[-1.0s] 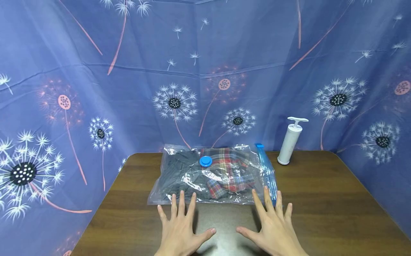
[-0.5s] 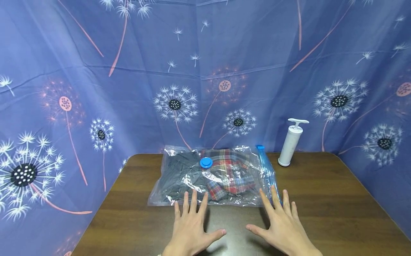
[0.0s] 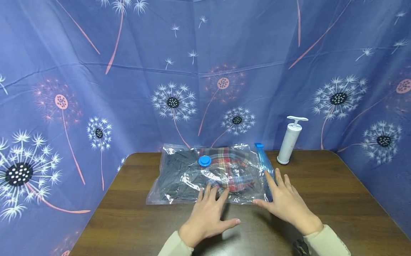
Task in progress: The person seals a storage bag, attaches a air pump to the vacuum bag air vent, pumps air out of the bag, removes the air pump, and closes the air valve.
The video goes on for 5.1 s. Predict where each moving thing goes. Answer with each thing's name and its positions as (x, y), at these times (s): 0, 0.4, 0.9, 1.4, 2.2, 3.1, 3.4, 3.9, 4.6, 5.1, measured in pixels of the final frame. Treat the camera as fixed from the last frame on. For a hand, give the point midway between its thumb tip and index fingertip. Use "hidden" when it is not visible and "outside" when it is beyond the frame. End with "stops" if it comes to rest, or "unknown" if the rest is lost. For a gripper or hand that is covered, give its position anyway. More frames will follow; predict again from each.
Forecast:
clear vacuum storage bag with clothes: (212, 175) (212, 175) (211, 175) (210, 179) (207, 185) (204, 186) stops
round blue valve cap: (205, 161) (205, 161) (205, 161) (202, 164) (198, 166) stops
left hand: (238, 206) (249, 211) (242, 209) (233, 213) (219, 225) (237, 204) (253, 173) (258, 159) (260, 161) (259, 164)
right hand: (264, 187) (270, 174) (274, 177) (272, 187) (265, 201) (263, 207) (263, 206) (263, 208) (261, 207) (273, 172)

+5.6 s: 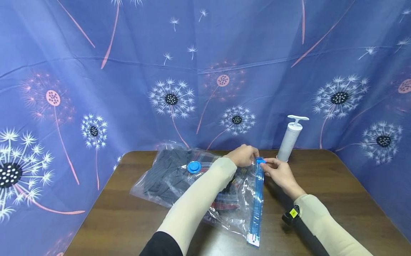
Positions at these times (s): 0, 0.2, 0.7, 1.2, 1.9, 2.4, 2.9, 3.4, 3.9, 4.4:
right hand: (267, 162) (265, 162) (265, 164) (266, 163) (266, 163) (266, 166) (265, 170) (265, 170) (265, 170) (264, 174)

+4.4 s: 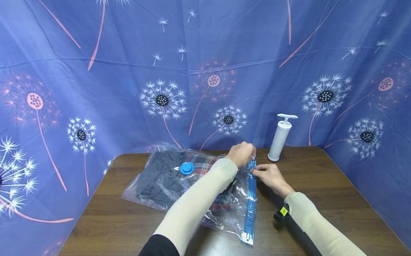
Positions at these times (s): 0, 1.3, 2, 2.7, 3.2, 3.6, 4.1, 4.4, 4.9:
right hand: (256, 173) (254, 180) (254, 181) (256, 192) (255, 196) (254, 192) (254, 192) (254, 194) (256, 200)

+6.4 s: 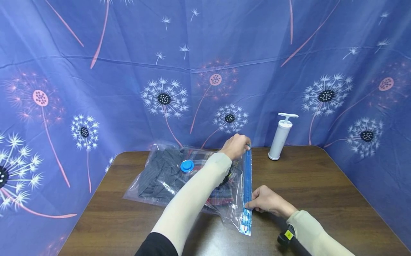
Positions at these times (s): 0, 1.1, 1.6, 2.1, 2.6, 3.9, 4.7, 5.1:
clear vacuum storage bag with clothes: (194, 183) (194, 182) (194, 183) (194, 182) (194, 180) (195, 180) (201, 176) (210, 175)
round blue valve cap: (187, 166) (187, 166) (187, 166) (187, 166) (187, 166) (189, 165) (192, 164) (200, 164)
left hand: (254, 149) (255, 148) (254, 147) (254, 146) (251, 144) (199, 185) (159, 191) (168, 194)
right hand: (253, 210) (255, 214) (254, 217) (255, 222) (254, 227) (262, 204) (238, 204) (248, 198)

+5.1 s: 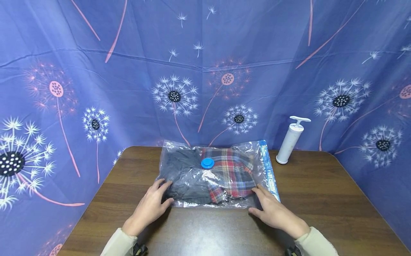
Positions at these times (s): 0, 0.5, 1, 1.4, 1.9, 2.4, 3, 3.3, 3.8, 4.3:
clear vacuum storage bag with clothes: (216, 175) (221, 174) (221, 175) (222, 175) (222, 174) (222, 177) (222, 184) (221, 186) stops
round blue valve cap: (207, 164) (213, 163) (213, 163) (213, 163) (213, 163) (213, 163) (215, 171) (215, 175) stops
left hand: (174, 192) (180, 192) (179, 192) (186, 184) (200, 168) (202, 173) (202, 182) (202, 185) (202, 189) (202, 190)
right hand: (255, 201) (261, 199) (261, 200) (257, 195) (249, 183) (248, 183) (249, 195) (250, 196) (232, 182) (216, 176)

